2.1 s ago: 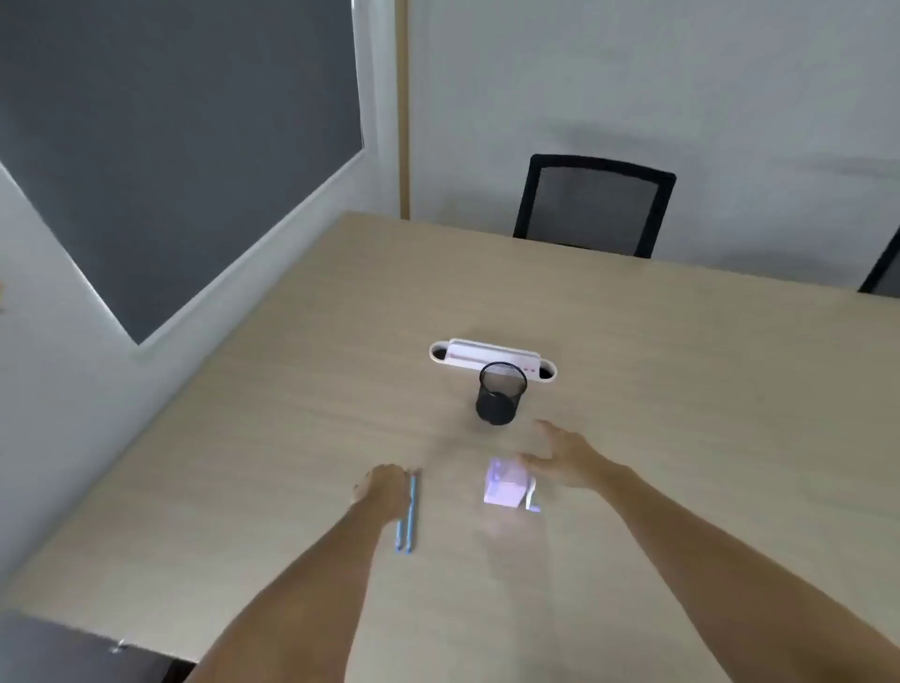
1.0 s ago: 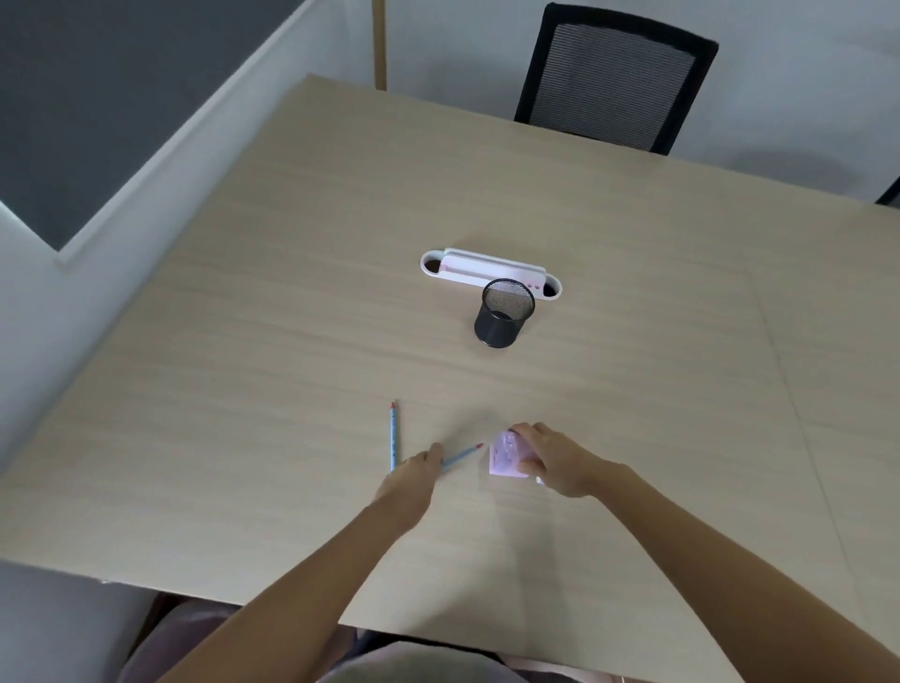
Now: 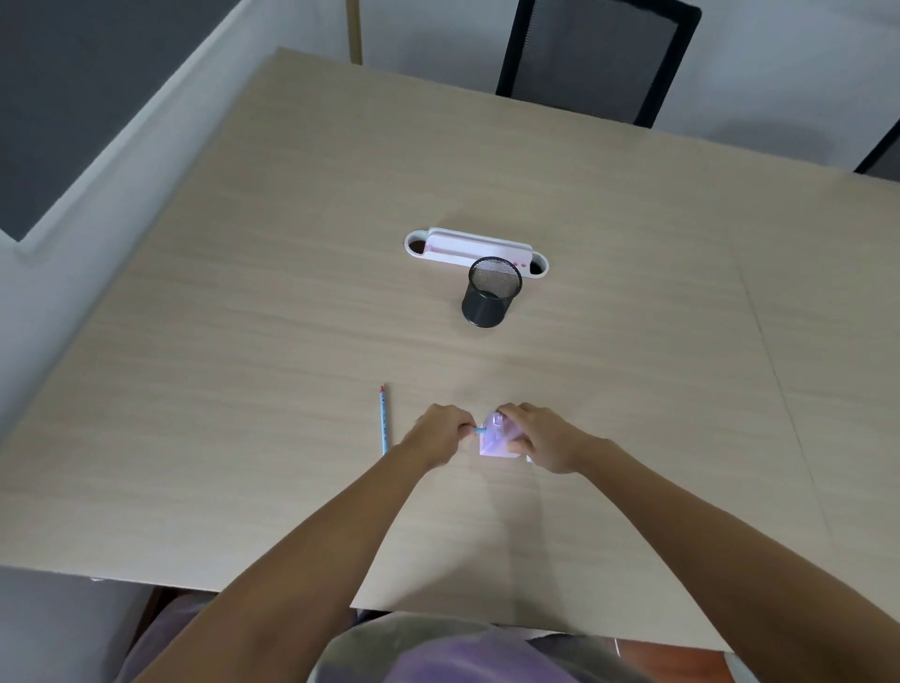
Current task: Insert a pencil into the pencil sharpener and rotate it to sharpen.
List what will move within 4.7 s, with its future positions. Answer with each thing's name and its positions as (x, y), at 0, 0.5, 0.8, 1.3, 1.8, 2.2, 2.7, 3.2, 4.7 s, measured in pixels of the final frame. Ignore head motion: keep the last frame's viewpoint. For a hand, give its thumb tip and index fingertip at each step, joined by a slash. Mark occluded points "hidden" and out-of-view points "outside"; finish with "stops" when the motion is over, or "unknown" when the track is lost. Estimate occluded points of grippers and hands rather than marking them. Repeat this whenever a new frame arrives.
purple hand-crank pencil sharpener: (499, 435) (511, 437) (517, 439) stops
left hand: (463, 425)/(467, 436) (495, 461)/(512, 383) (497, 456)/(501, 414) (493, 483)/(499, 437) (488, 466)/(493, 442) (481, 477)/(497, 436) (491, 467)/(499, 437) (487, 477)/(497, 437) (488, 470)/(501, 437)
right hand: (516, 439)/(500, 415) (530, 469)/(542, 422) (537, 471)/(538, 480) (551, 452)/(547, 460) (540, 468)/(541, 468) (552, 422)/(550, 426) (551, 458)/(547, 464) (534, 465)/(535, 477) (551, 419)/(550, 424)

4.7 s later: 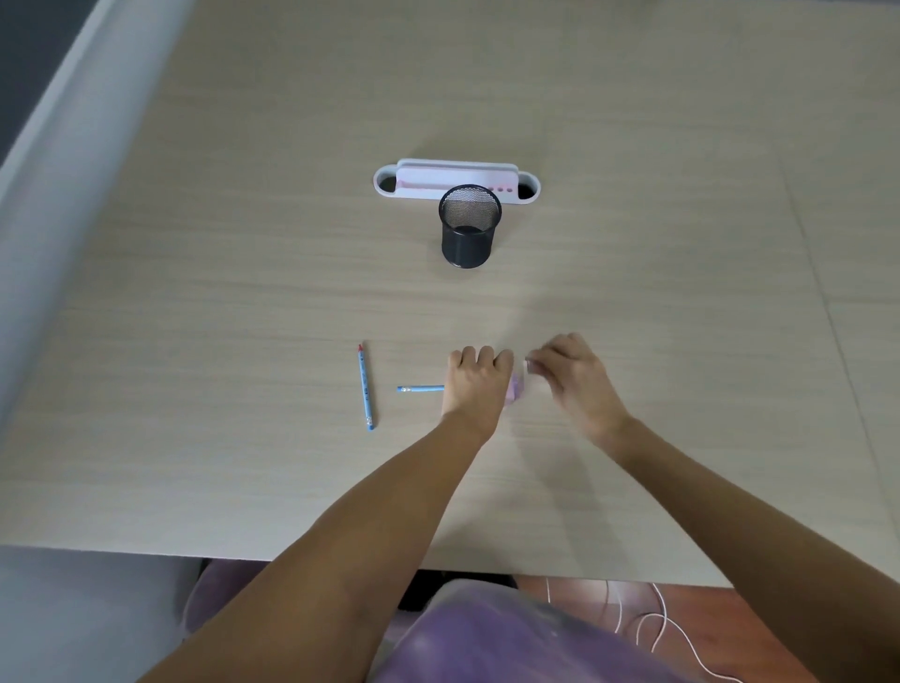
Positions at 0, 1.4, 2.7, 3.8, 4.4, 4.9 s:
right hand: (538, 364)/(537, 370) (536, 364)/(530, 369) (553, 391)/(543, 396) (545, 416)/(538, 422) (545, 419)/(537, 426) (533, 404)/(528, 416)

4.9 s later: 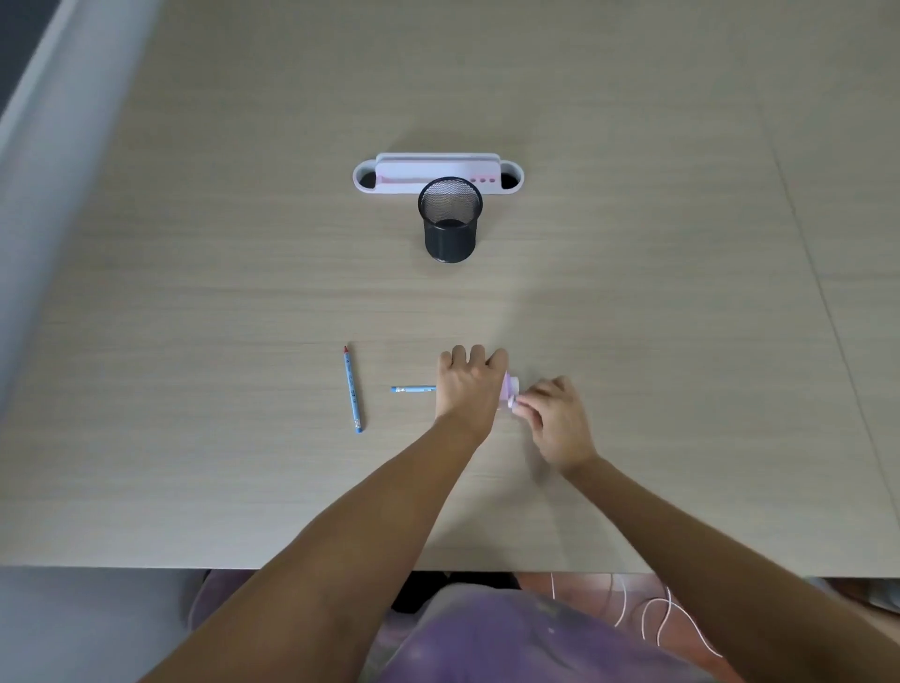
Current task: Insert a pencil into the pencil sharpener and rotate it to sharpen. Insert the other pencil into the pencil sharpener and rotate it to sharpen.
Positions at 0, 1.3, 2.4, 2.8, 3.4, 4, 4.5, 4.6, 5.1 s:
blue pencil: (422, 389) (422, 389) (422, 389) (422, 389) (449, 393) (441, 389) (382, 368) (369, 365) (314, 369)
purple hand-crank pencil sharpener: (502, 387) (506, 389) (506, 388) (509, 392) (482, 392) (480, 392) (477, 392) (476, 391) (471, 385)
left hand: (467, 426)/(480, 386) (473, 430)/(485, 390) (474, 428)/(486, 391) (477, 433)/(485, 394) (438, 401)/(447, 370) (449, 387)/(424, 402) (396, 375)/(382, 386) (358, 371)/(366, 383) (316, 384)/(322, 380)
right hand: (521, 399)/(517, 411) (526, 407)/(521, 417) (521, 359)/(511, 358) (519, 401)/(515, 400) (490, 407)/(494, 361) (489, 404)/(490, 367) stops

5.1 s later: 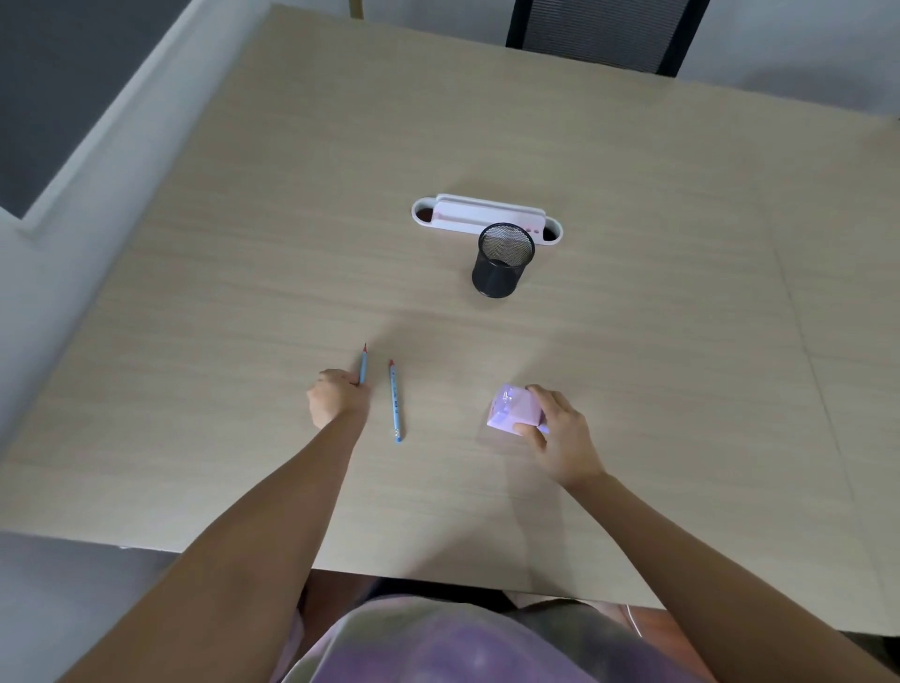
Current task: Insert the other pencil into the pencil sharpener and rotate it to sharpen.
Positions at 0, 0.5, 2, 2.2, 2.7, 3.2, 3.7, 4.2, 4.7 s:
blue pencil: (395, 401) (408, 394) (493, 407) stops
purple hand-crank pencil sharpener: (515, 408) (515, 410) (518, 411) (521, 412) (538, 413) (544, 415) (541, 415) (547, 414) (539, 415)
left hand: (362, 391)/(367, 388) (402, 411)/(390, 406) (470, 402)/(472, 406) (511, 434)/(502, 360) (514, 425)/(516, 389) (513, 456)/(517, 416) (509, 448)/(520, 416) (501, 445)/(517, 413) (511, 444)/(520, 417)
right hand: (524, 423)/(526, 390) (524, 423)/(525, 391) (526, 424)/(527, 386) (547, 439)/(564, 382) (552, 427)/(550, 436) (570, 436)/(566, 441) (552, 431)/(548, 441) (578, 419)/(568, 422) (563, 452)/(553, 449)

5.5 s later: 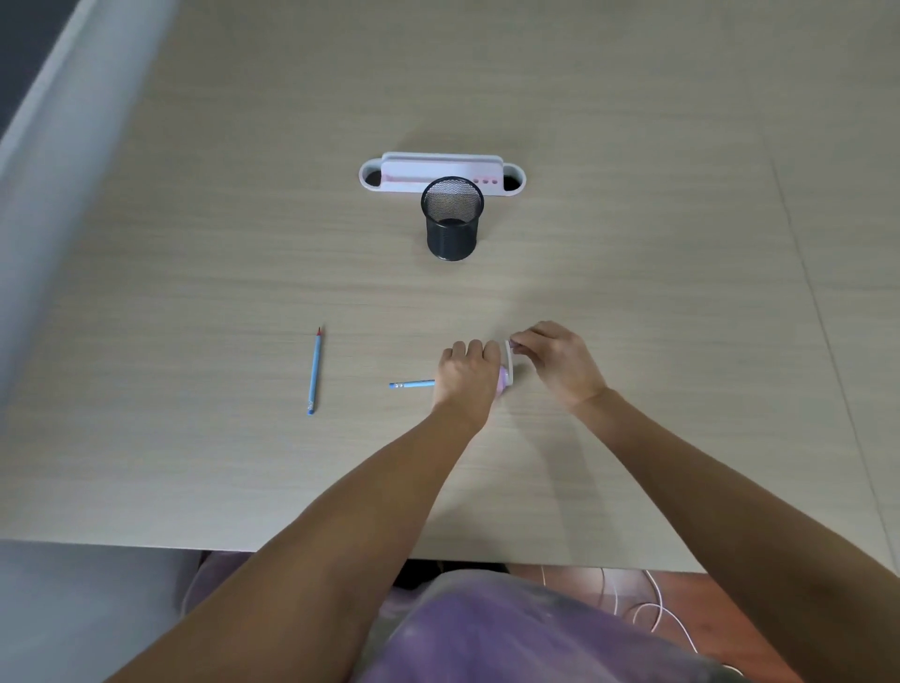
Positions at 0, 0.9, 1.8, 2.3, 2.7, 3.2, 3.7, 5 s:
right hand: (524, 354)/(519, 348) (518, 342)/(511, 346) (516, 369)/(511, 381) (514, 345)/(506, 348) (528, 392)/(521, 407) (520, 389)/(513, 400) (523, 341)/(515, 360) (536, 349)/(521, 371)

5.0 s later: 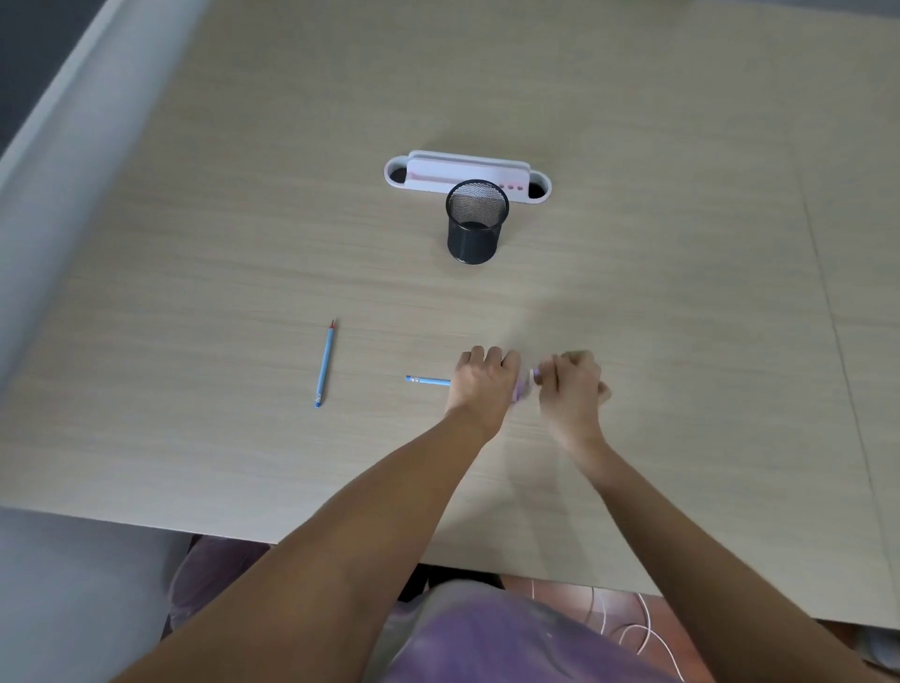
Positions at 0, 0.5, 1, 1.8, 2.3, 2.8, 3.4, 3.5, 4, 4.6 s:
blue pencil: (436, 382) (436, 382) (436, 382) (436, 382) (457, 385) (438, 385) (357, 355) (352, 355) (348, 356) (347, 365)
purple hand-crank pencil sharpener: (517, 386) (517, 390) (517, 388) (518, 395) (491, 388) stops
left hand: (482, 419)/(493, 388) (486, 422)/(495, 391) (481, 409)/(494, 389) (507, 433)/(511, 356) (460, 383)/(461, 387) (467, 394)/(427, 400) (351, 368)/(359, 373) (352, 368)/(356, 366) (358, 370)/(346, 369) (467, 427)/(468, 373)
right hand: (551, 361)/(534, 382) (537, 405)/(530, 413) (547, 347)/(536, 372) (525, 413)/(533, 388) (495, 404)/(492, 368) (496, 399)/(492, 367) (491, 400)/(489, 366) (493, 401)/(490, 365) (498, 402)/(491, 365) (487, 400)/(493, 372)

